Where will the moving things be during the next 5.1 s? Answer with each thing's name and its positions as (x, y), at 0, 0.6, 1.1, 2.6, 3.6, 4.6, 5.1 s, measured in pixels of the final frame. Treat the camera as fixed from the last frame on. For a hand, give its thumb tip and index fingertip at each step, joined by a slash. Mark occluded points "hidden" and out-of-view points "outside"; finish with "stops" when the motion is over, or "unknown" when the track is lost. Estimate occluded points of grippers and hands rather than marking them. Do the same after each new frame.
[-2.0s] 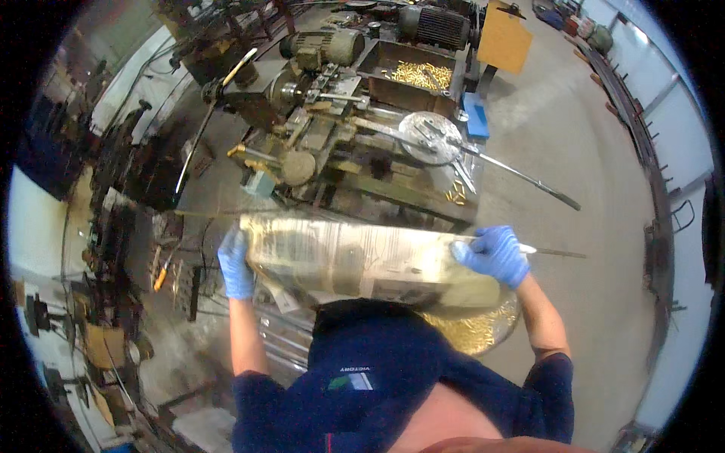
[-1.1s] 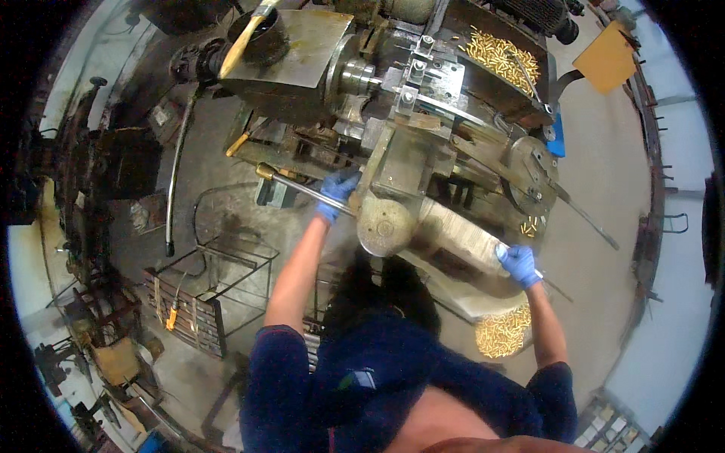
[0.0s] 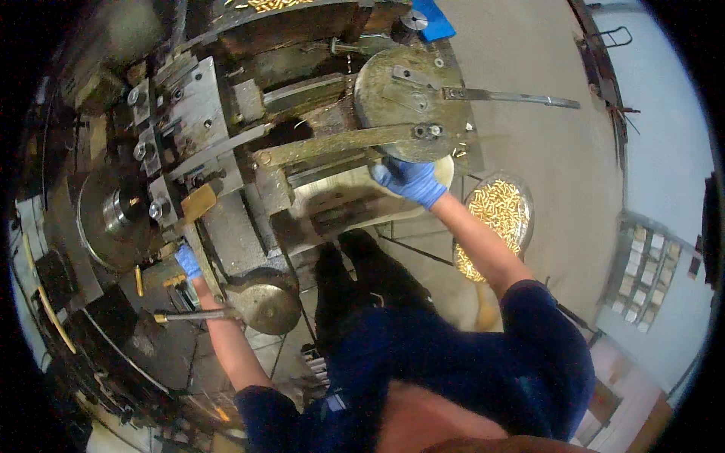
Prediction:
stained newspaper sheet on a thin rod: (323, 206) (333, 204) (325, 209) (309, 196) (308, 171) (326, 182) (327, 180)
left hand: (192, 253)/(189, 246) (191, 263)/(186, 256) (180, 254)/(172, 246) (145, 298)/(145, 293) (160, 319)/(161, 312) (395, 250)/(399, 222) (400, 247)/(399, 231)
right hand: (378, 170)/(377, 148) (459, 132)/(453, 136) (442, 141)/(440, 138) (373, 271)/(377, 268) (391, 215)/(389, 209) (414, 235)/(406, 232) (418, 236)/(411, 236)

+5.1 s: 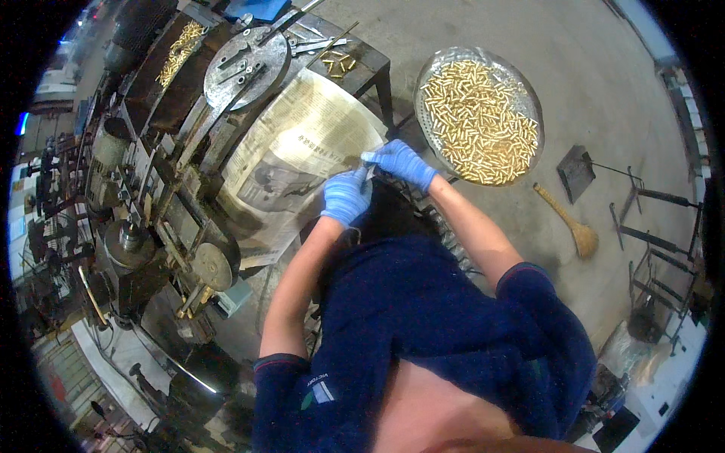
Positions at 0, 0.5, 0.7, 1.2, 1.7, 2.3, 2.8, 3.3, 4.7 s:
left hand: (370, 183)/(362, 170) (370, 188)/(361, 183) (362, 179)/(354, 181) (368, 186)/(367, 178) (375, 160)/(377, 158) (378, 159)/(378, 158) (375, 153)/(375, 150) (368, 156)/(364, 153) (376, 140)/(374, 134)
right hand: (363, 160)/(368, 166) (369, 158)/(373, 163) (383, 153)/(385, 145) (367, 187)/(381, 168) (386, 182)/(387, 170) (369, 181)/(384, 165) (372, 180)/(379, 158) (370, 184)/(375, 171) (363, 205)/(372, 182)

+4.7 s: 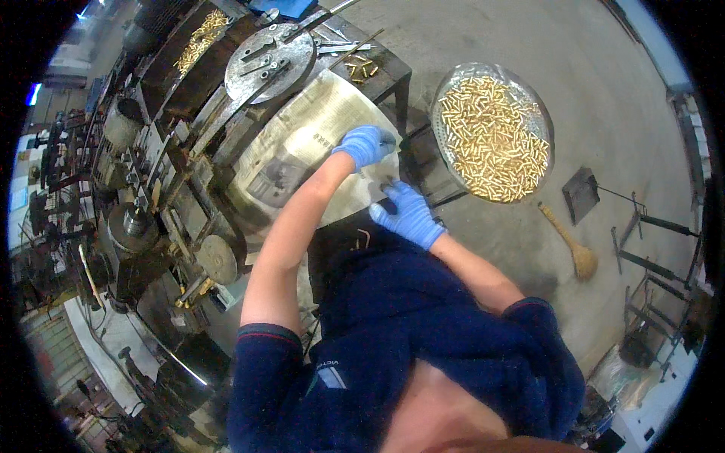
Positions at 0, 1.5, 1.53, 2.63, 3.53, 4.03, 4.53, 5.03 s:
stained newspaper sheet on a thin rod: (297, 159) (297, 163) (298, 161) (274, 167) stops
small torn piece of newspaper: hidden (386, 190) (389, 191) (437, 166) (186, 202) (239, 208) (247, 226) (267, 243)
left hand: (391, 148)/(390, 142) (381, 144)/(384, 134) (380, 145)/(384, 135) (384, 156)/(388, 136) (180, 213)/(178, 202) (234, 218)/(234, 210) (244, 230)/(242, 218) (239, 240)/(242, 210)
right hand: (373, 212)/(384, 190) (397, 210)/(399, 200) (401, 209)/(402, 200) (458, 137)/(457, 147) (325, 187)/(332, 177) (304, 191)/(294, 200) (267, 226)/(262, 219) (269, 196)/(266, 213)

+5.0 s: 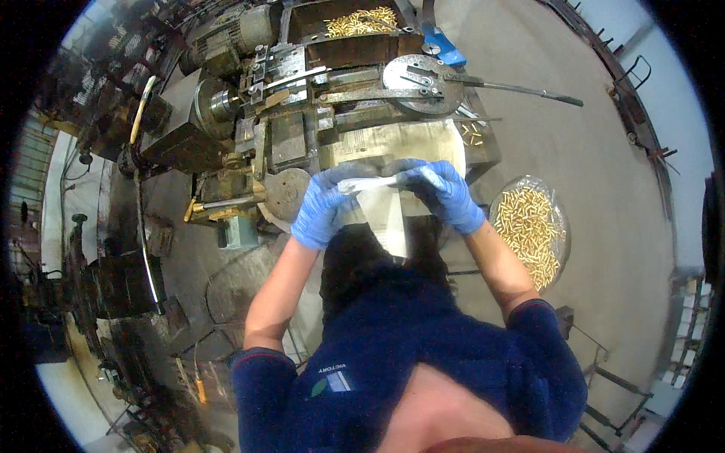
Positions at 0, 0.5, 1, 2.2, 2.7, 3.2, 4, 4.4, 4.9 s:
small torn piece of newspaper: (379, 204) (386, 187) (386, 185) (385, 175) (377, 162) (385, 169) (390, 173) (390, 179) (385, 180)
left hand: (361, 185)/(369, 167) (354, 188)/(376, 166) (356, 190)/(376, 168) (379, 172)/(373, 149) (364, 165)/(358, 157) (369, 171)/(367, 164) (359, 172)/(373, 164) (351, 174)/(371, 168) (373, 174)/(377, 160)
right hand: (420, 171)/(393, 183) (437, 147)/(406, 163) (411, 161)/(395, 177) (399, 156)/(393, 172) (410, 174)/(391, 168) (410, 174)/(393, 165) (418, 167)/(404, 151) (426, 164)/(407, 175) (412, 185)/(404, 190)

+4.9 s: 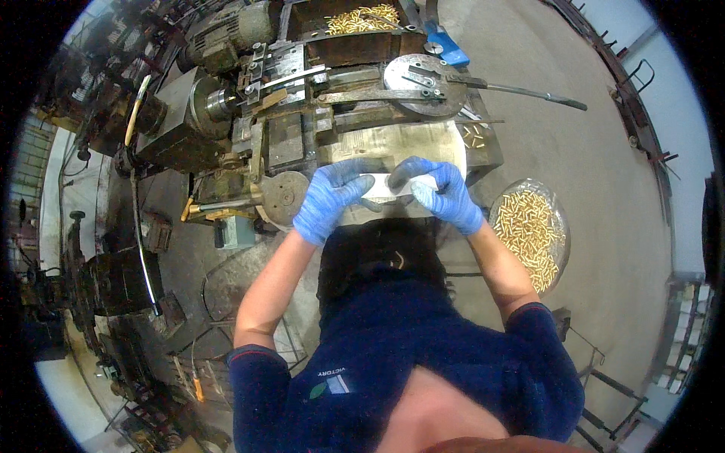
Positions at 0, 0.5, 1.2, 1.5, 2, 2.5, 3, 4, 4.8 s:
small torn piece of newspaper: (385, 187) (390, 189) (380, 181) (376, 185) (297, 170) (237, 202) (237, 201) (247, 187) (245, 184)
steel ring wrench: hidden hidden (384, 18) (384, 18) (384, 18) (379, 16) (378, 18) (307, 71) (304, 87)
left hand: (373, 180)/(377, 165) (380, 181)/(380, 155) (369, 172)/(370, 149) (371, 179)/(373, 166) (269, 170)/(270, 167) (218, 206)/(219, 205) (225, 209)/(223, 213) (236, 191)/(233, 196) (233, 189)/(230, 194)
right hand: (413, 193)/(404, 197) (404, 182)/(402, 186) (404, 167)/(406, 172) (386, 186)/(390, 187) (429, 101)/(439, 116) (385, 27)/(403, 26) (376, 31)/(394, 33) (350, 105)/(389, 109) (344, 131)/(367, 126)

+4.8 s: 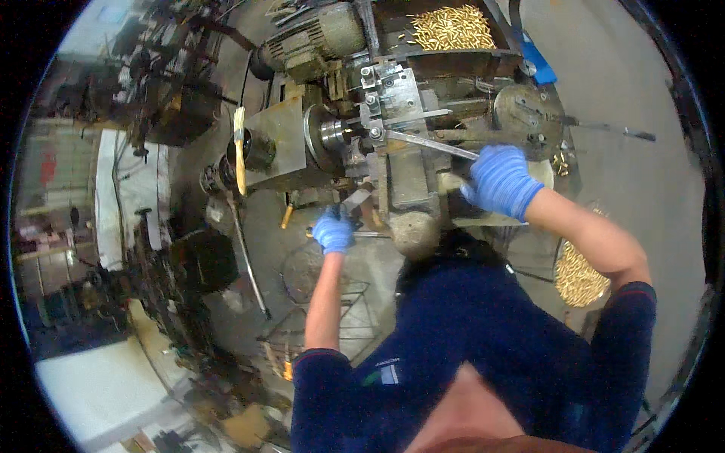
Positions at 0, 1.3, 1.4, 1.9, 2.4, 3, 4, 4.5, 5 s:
small torn piece of newspaper: (355, 200) (357, 200) (352, 204) (357, 212) (376, 201) (376, 194) (384, 184) (377, 177) (377, 170)
left hand: (344, 206)/(338, 209) (337, 209)/(337, 207) (331, 213)/(329, 210) (352, 213)/(349, 204) (376, 197)/(378, 184) (380, 197)/(387, 186) (387, 202)/(393, 186) (384, 190)/(389, 174) (387, 188)/(387, 165)
right hand: (471, 185)/(488, 179) (467, 170)/(490, 166) (446, 190)/(466, 176) (370, 242)/(375, 219) (384, 213)/(387, 207) (410, 243)/(396, 221) (395, 216)/(397, 195) (389, 213)/(394, 188) (397, 192)/(393, 184)

